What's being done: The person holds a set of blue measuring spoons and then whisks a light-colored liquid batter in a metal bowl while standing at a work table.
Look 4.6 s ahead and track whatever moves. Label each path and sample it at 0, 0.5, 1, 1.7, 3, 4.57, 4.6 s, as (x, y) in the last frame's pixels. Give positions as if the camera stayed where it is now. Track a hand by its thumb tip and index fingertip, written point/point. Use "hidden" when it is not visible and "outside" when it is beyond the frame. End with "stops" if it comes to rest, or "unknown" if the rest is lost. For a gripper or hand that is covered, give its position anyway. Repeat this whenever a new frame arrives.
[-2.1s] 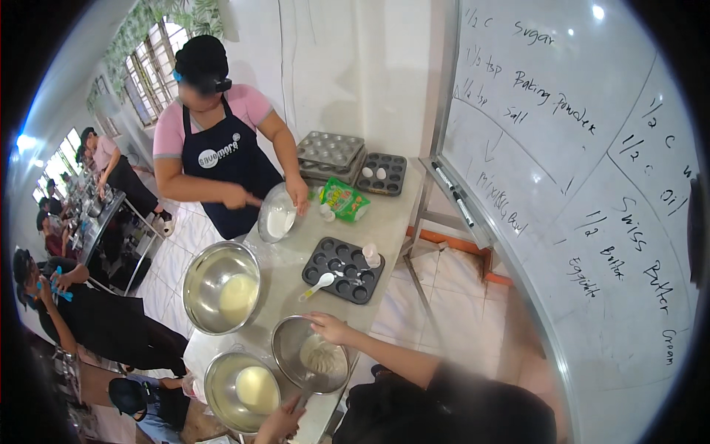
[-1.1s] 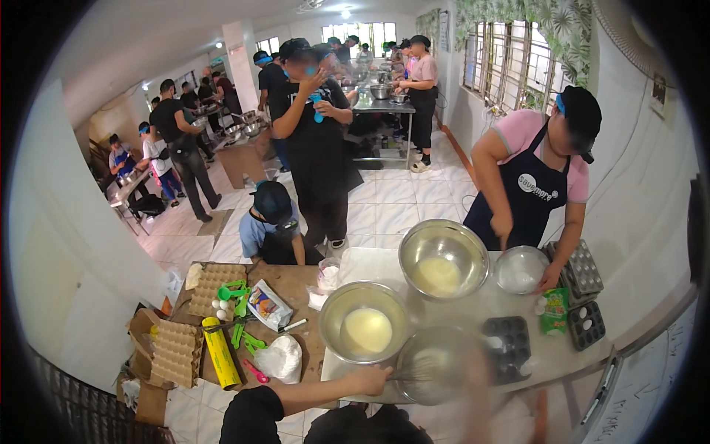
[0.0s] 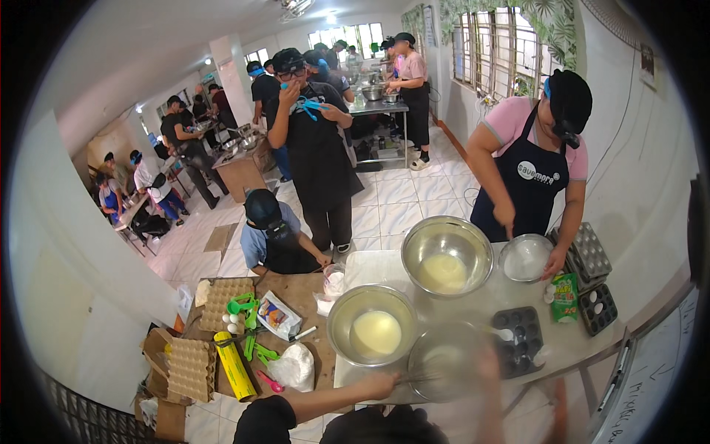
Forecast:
metal wire whisk: (407, 381) (407, 379) (409, 376) (423, 373) (403, 378) (414, 385) (402, 380)
left hand: (393, 387)/(397, 377) (390, 385)/(398, 375) (394, 385)/(405, 372) (407, 389)/(419, 376) (398, 388)/(404, 371) (396, 397)/(404, 383) (395, 399)/(402, 385)
right hand: (476, 352)/(480, 337) (477, 350)/(479, 337) (480, 350)/(482, 339) (474, 343)/(473, 333) (465, 345)/(466, 337) (464, 353)/(466, 343) (464, 353)/(466, 344)

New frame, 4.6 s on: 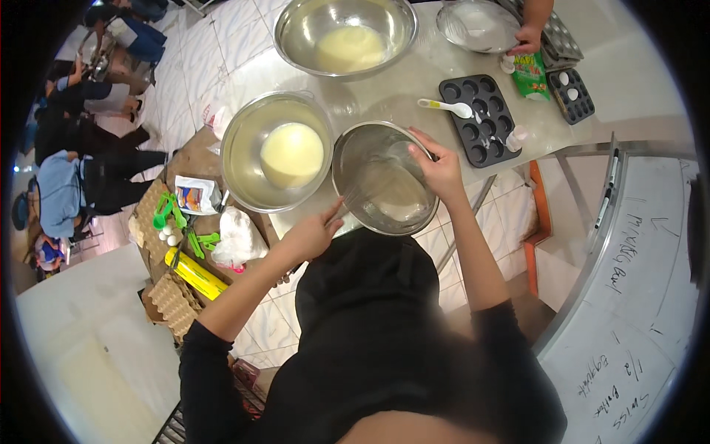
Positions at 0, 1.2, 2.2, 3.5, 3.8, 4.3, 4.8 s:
metal wire whisk: (342, 206) (377, 225) (363, 199) (372, 204) (357, 217) (374, 236) (380, 235)
left hand: (343, 237)/(345, 212) (372, 236)/(371, 212) (370, 230)/(368, 202) (378, 232)/(377, 205) (355, 232)/(353, 205) (375, 241)/(375, 213) (375, 253)/(381, 232)
right hand: (410, 148)/(408, 133) (430, 138)/(429, 124) (423, 146)/(423, 132) (434, 148)/(433, 136) (432, 146)/(432, 133) (425, 144)/(425, 132) (423, 140)/(421, 128)

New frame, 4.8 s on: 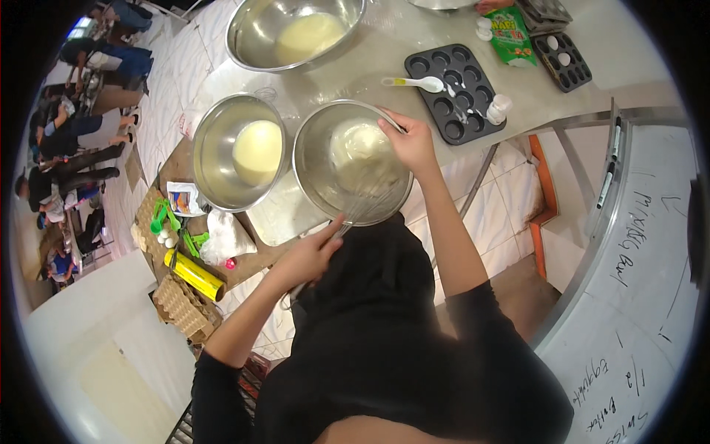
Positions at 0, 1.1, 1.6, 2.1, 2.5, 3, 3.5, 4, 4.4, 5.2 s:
metal wire whisk: (343, 226) (320, 226) (311, 197) (323, 201) (305, 218) (335, 216) (321, 214) (316, 228) (313, 219) (317, 199)
steel mixing bowl with thin pale mixture: (353, 163) (353, 165) (346, 167) (346, 172) (353, 176) (348, 179) (351, 173) stops
left hand: (337, 246)/(345, 223) (315, 239)/(319, 219) (312, 220)/(315, 198) (311, 217)/(314, 193) (299, 225)/(301, 201) (327, 237)/(334, 209) (321, 235)/(322, 210) (315, 242)/(317, 219) (307, 233)/(310, 218) (320, 225)/(326, 202)
right hand: (379, 122)/(378, 109) (391, 130)/(392, 118) (379, 130)/(379, 117) (373, 132)/(372, 118) (379, 134)/(378, 120) (363, 134)/(359, 120) (374, 129)/(372, 116) (372, 129)/(371, 115) (375, 128)/(373, 115) (366, 129)/(364, 115)

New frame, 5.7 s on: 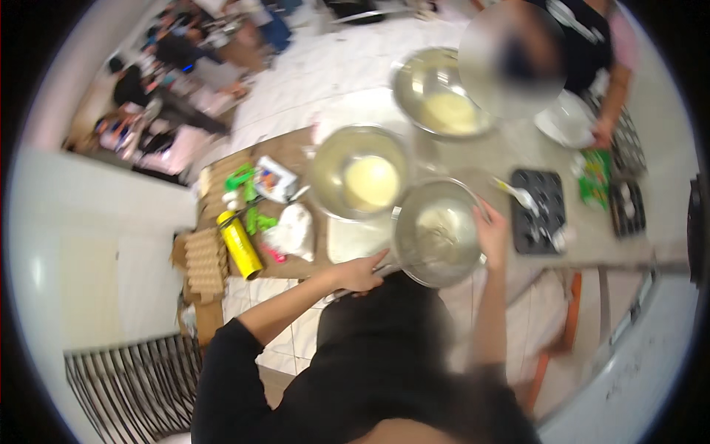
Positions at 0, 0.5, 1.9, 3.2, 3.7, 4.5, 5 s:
metal wire whisk: (393, 266) (405, 247) (401, 231) (409, 262) (400, 265) (410, 273) (402, 260)
left hand: (380, 283)/(385, 251) (401, 261)/(408, 247) (385, 250)/(400, 229) (410, 275)/(412, 254) (404, 275)/(406, 252) (404, 284)/(408, 267) (399, 274)/(405, 255)

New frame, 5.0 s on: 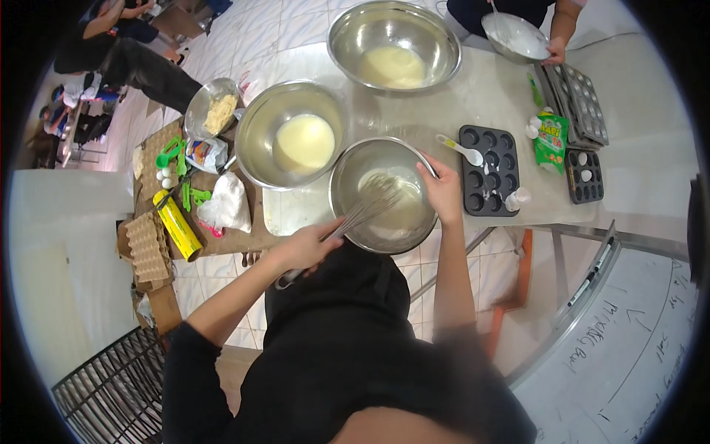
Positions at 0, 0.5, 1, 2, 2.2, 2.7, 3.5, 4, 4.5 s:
metal wire whisk: (343, 226) (331, 216) (341, 233) (345, 237) (346, 239) (331, 225) (348, 240) (335, 228) (347, 249)
left hand: (340, 243)/(345, 220) (325, 233)/(330, 207) (337, 246)/(342, 225) (338, 256)/(344, 237) (338, 265)/(345, 241) (332, 257)/(341, 227) (341, 258)/(348, 232) (338, 242)/(341, 217) (343, 265)/(347, 243)
right hand: (418, 165)/(418, 152) (415, 167)/(414, 152) (415, 165)/(415, 152) (411, 166)/(411, 153) (413, 167)/(413, 155) (410, 162)/(411, 153) (404, 166)/(404, 156) (413, 165)/(412, 154) (416, 162)/(414, 151)

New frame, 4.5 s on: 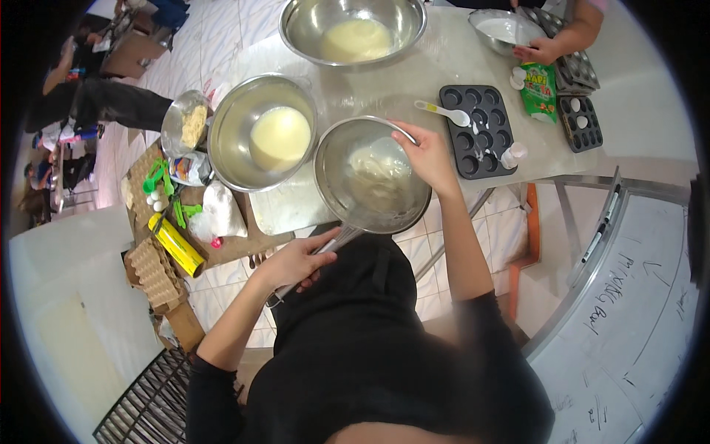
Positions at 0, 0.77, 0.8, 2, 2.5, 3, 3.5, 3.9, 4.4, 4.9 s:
metal wire whisk: (339, 239) (333, 234) (344, 234) (337, 218) (319, 207) (327, 179) (323, 144) (371, 164) (347, 127) (348, 146)
steel mixing bowl with thin pale mixture: (373, 175) (376, 175) (376, 172) (373, 172) (372, 181) (368, 173) (381, 168) (387, 163) (379, 164) (378, 169)
left hand: (337, 257)/(339, 232) (339, 251)/(342, 230) (338, 251)/(341, 232) (327, 240)/(329, 212) (283, 212)/(307, 198) (338, 159)/(327, 171) (320, 133)/(317, 140) (363, 137)/(365, 147) (354, 114)/(352, 121) (362, 128)/(360, 127)
right hand: (394, 134)/(391, 122) (400, 133)/(398, 122) (399, 133)/(398, 123) (405, 146)/(405, 130) (406, 159)/(407, 140) (406, 151)/(410, 135) (429, 162)/(438, 150) (428, 178)/(441, 157) (403, 201)/(413, 182) (397, 210)/(409, 191)

